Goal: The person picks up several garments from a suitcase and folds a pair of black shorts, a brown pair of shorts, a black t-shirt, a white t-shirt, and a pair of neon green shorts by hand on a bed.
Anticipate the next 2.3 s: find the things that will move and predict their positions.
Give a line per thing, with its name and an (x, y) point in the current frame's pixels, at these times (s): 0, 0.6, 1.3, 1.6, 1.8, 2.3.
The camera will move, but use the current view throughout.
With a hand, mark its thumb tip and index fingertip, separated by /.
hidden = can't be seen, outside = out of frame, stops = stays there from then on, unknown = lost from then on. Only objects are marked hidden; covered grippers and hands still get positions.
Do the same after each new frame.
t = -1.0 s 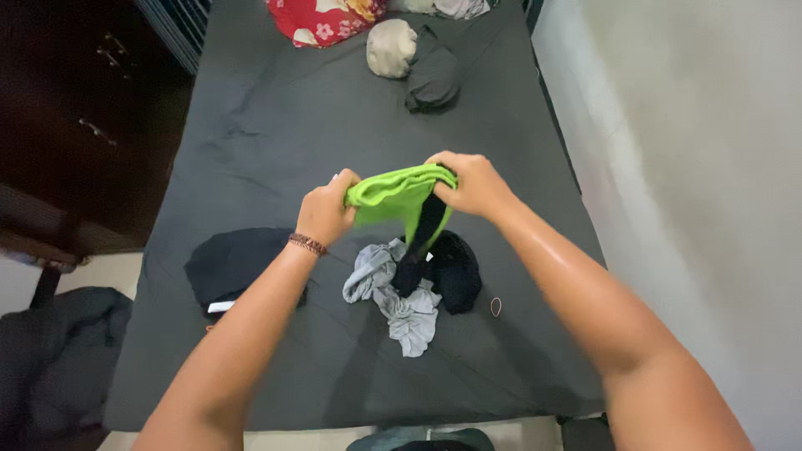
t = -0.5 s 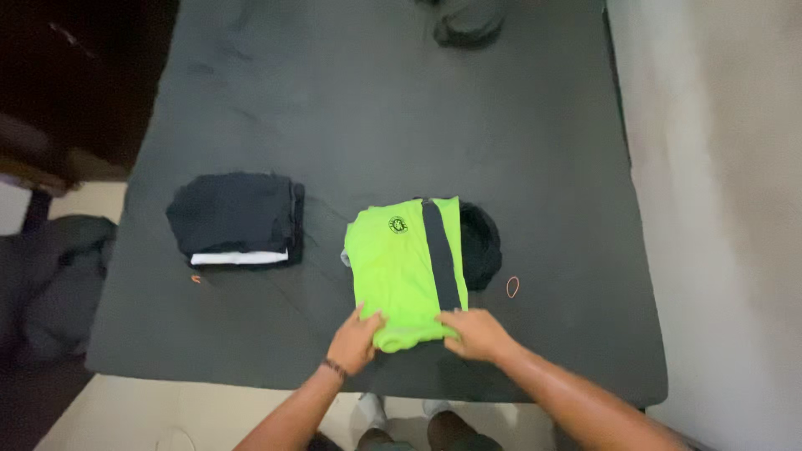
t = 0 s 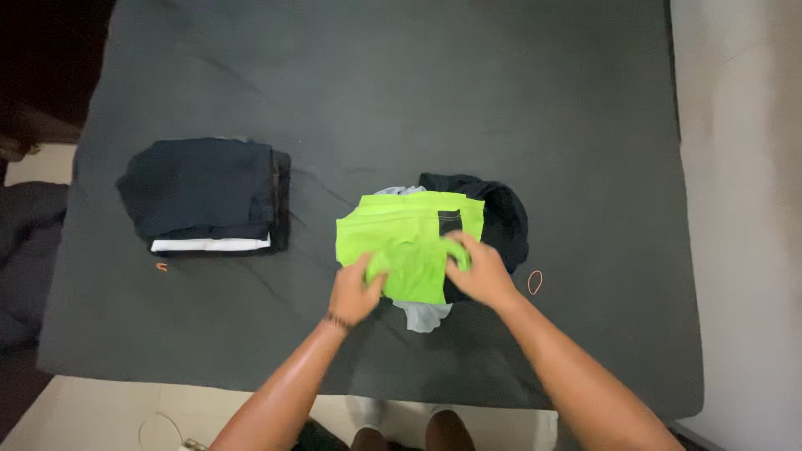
neon green shorts with black stripe: (409, 246) (404, 234) (226, 279) (149, 265) (153, 230) (193, 193)
left hand: (383, 276)/(372, 255) (365, 272)/(381, 248) (167, 261)/(167, 249) (89, 249)/(96, 239) (79, 177)/(84, 166) (199, 210)/(181, 177)
right hand: (447, 262)/(450, 239) (441, 283)/(429, 254) (283, 238)/(276, 226) (211, 241)/(206, 234) (201, 168)/(205, 159) (224, 211)/(230, 177)

